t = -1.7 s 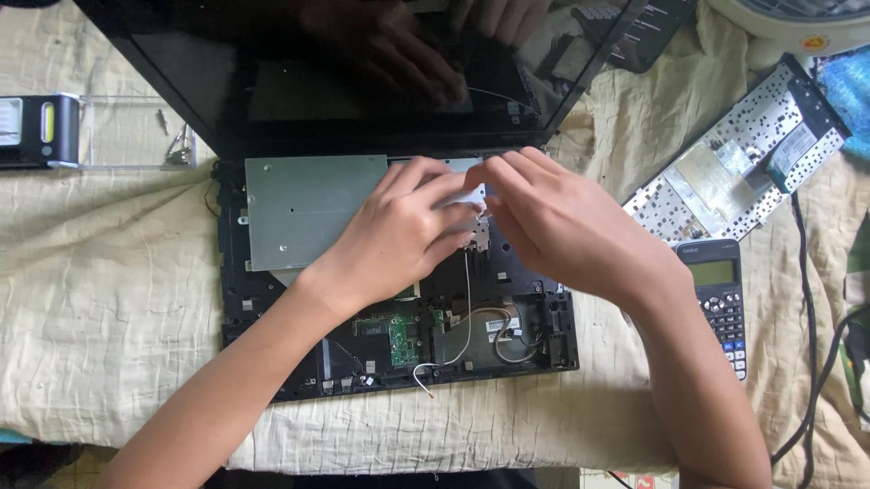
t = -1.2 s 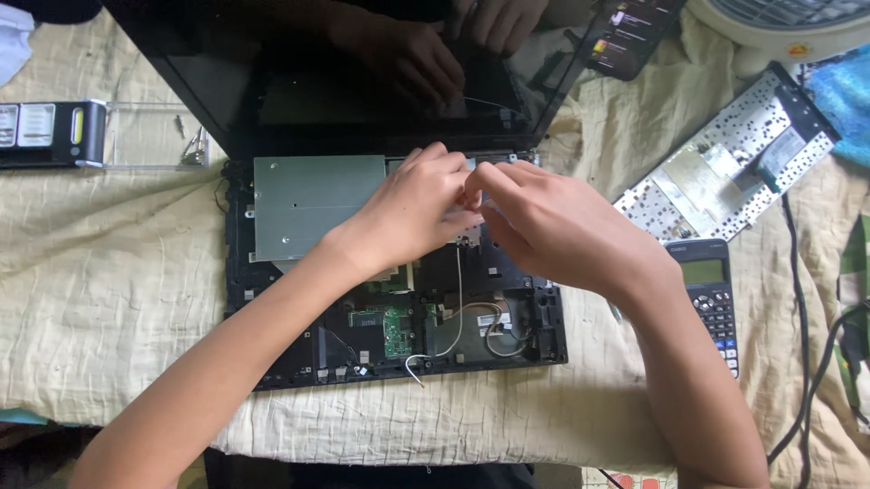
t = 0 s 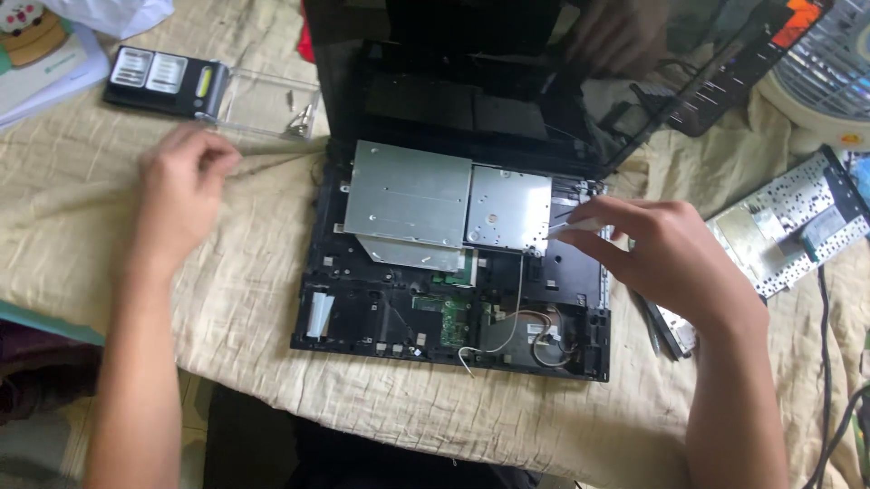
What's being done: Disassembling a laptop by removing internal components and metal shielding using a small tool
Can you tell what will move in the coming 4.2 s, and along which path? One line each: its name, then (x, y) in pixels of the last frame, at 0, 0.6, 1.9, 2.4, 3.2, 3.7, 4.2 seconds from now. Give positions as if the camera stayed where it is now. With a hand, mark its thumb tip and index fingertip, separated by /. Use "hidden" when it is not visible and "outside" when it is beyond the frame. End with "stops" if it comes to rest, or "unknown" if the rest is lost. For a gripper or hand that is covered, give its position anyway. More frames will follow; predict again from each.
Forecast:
white precision screwdriver: (582, 225) (594, 221) (519, 224) (498, 221) (478, 211) (472, 207) (483, 209)
left hand: (228, 158)/(231, 160) (212, 216)/(209, 222) (479, 218)/(475, 204) (480, 221)/(474, 205) (482, 220)/(472, 203) (479, 215)/(473, 201) (487, 216)/(472, 200)
right hand: (565, 246)/(563, 228) (596, 238)/(592, 220) (507, 218)/(507, 225) (497, 217)/(492, 224) (502, 230)/(463, 182) (462, 219)/(474, 195) (478, 220)/(476, 203)

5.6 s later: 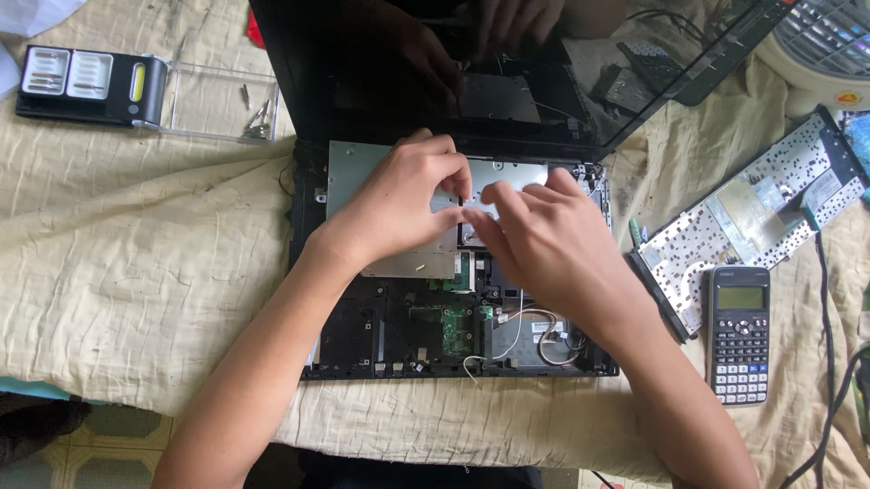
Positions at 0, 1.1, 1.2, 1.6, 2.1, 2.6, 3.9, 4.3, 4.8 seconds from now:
white precision screwdriver: (474, 215) (474, 215) (474, 214) (474, 214) (475, 213) (476, 212) (475, 237) (533, 234) (598, 265)
left hand: (477, 217)/(459, 202) (474, 217)/(460, 202) (469, 211)/(460, 202) (460, 206)/(458, 206) (478, 214)/(460, 203) (470, 216)/(462, 205) (478, 250)/(455, 243) (480, 244)/(464, 251) (438, 194)/(429, 193)
right hand: (468, 216)/(496, 216) (467, 220)/(492, 219) (485, 228)/(475, 224) (488, 239)/(463, 220) (482, 231)/(480, 227) (468, 226)/(491, 203) (498, 251)/(475, 232) (545, 241)/(522, 227) (577, 274)/(583, 268)

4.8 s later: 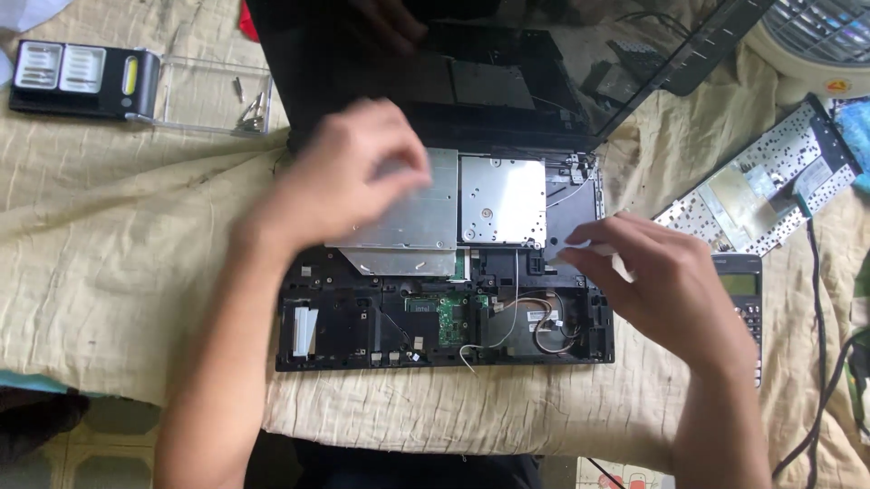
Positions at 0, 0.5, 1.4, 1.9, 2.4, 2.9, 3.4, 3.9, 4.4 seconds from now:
white precision screwdriver: (585, 250) (590, 239) (556, 238) (542, 233) (543, 230) (550, 219) (552, 225) (557, 225) (549, 225)
left hand: (427, 181)/(417, 181) (209, 117)/(204, 116) (208, 115)/(208, 121) (88, 37)/(97, 23) (467, 239)/(492, 206) (460, 201)/(475, 173) (459, 219)/(475, 177) (453, 225)/(473, 185) (450, 225)/(467, 186)
right hand: (564, 259)/(570, 253) (565, 231)/(585, 243) (551, 243)/(557, 241) (553, 243)/(546, 226) (552, 248)/(542, 222) (552, 237)/(546, 208) (556, 242)/(550, 227) (554, 239)/(562, 230) (551, 239)/(544, 227)

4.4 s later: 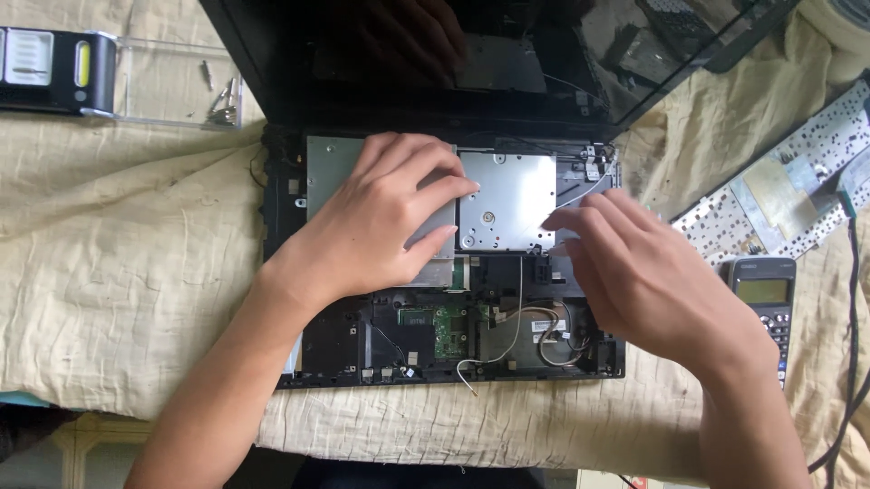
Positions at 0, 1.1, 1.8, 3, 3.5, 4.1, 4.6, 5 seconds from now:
white precision screwdriver: (563, 236) (577, 229) (566, 235) (567, 241) (574, 237) (558, 252) (566, 251) (590, 249)
left hand: (450, 232)/(469, 191) (449, 231)/(469, 195) (449, 231)/(469, 195) (452, 232)/(470, 197) (464, 198)/(478, 184) (546, 264)/(529, 253) (543, 268)/(538, 252) (552, 258)/(529, 254)
right hand: (564, 253)/(557, 237) (567, 242)/(580, 218) (561, 247)/(559, 230) (565, 254)/(561, 234) (566, 252)/(592, 244) (586, 259)/(568, 243) (578, 253)/(589, 249) (574, 255)/(589, 251)

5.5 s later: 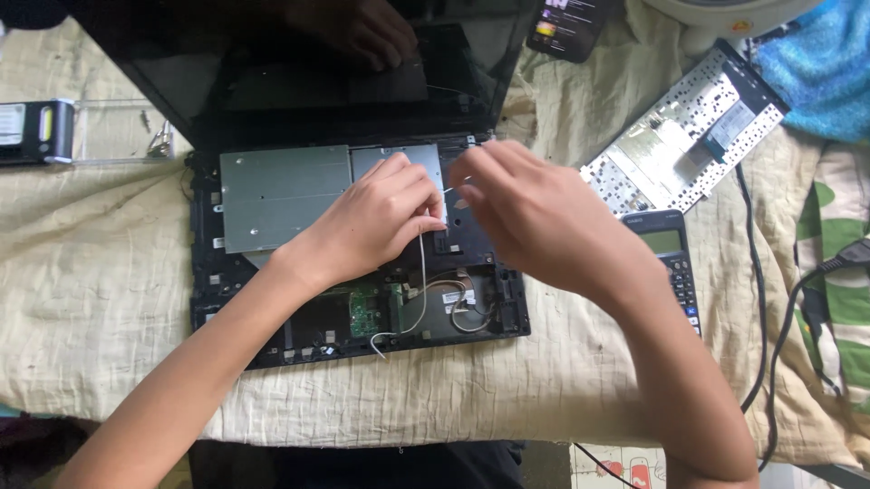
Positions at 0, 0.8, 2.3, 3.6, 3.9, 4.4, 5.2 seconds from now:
white precision screwdriver: (459, 189) (539, 200) (562, 190) (569, 188) (559, 190) (556, 191) (541, 190)
left hand: (441, 223)/(427, 219) (115, 162)/(105, 168) (99, 256)/(98, 254) (72, 223)/(79, 214) (65, 209)/(65, 207) (94, 189)/(76, 177) (312, 227)/(313, 180)
right hand: (467, 195)/(466, 189) (544, 190)/(547, 187) (574, 179)/(576, 178) (578, 180)/(579, 180) (567, 185)/(567, 186) (560, 189)/(560, 186) (546, 175)/(541, 178)

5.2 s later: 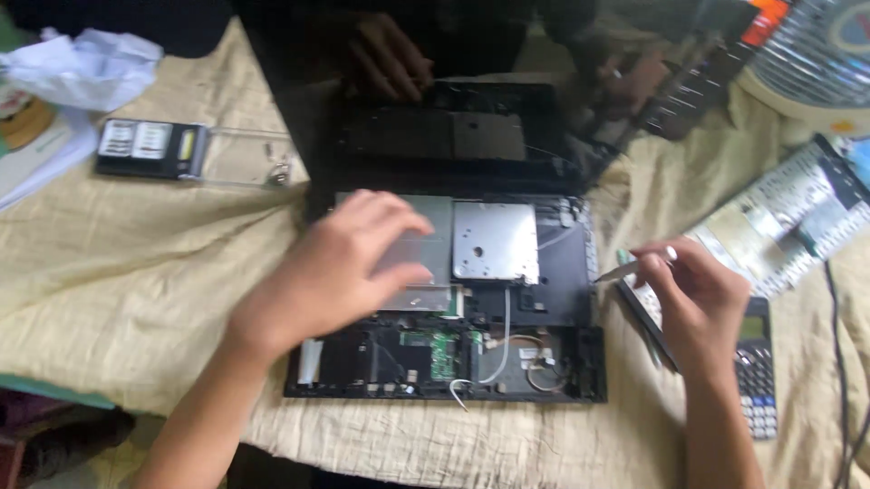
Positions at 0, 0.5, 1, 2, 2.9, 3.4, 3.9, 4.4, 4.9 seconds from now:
white precision screwdriver: (635, 266) (651, 261) (659, 266) (614, 284) (660, 284) (743, 323) (739, 306) (678, 365) (667, 384)
small perforated metal cover plate: (495, 242) (497, 237) (508, 199) (495, 227) (517, 248) (542, 306) (532, 319) (566, 336) (568, 328)
left hand: (427, 280)/(431, 235) (488, 279)/(497, 222) (500, 197)/(500, 200) (501, 218)/(494, 223) (526, 254)/(508, 243) (547, 305)/(543, 287) (531, 315)/(529, 305) (558, 358)/(565, 332) (580, 339)/(581, 313)
right hand: (643, 253)/(636, 254) (640, 263)/(631, 267) (644, 264)/(640, 268) (602, 280)/(599, 277) (655, 275)/(644, 267) (776, 323)/(760, 316) (806, 283)/(746, 293) (625, 323)/(631, 313) (640, 323)/(630, 311)

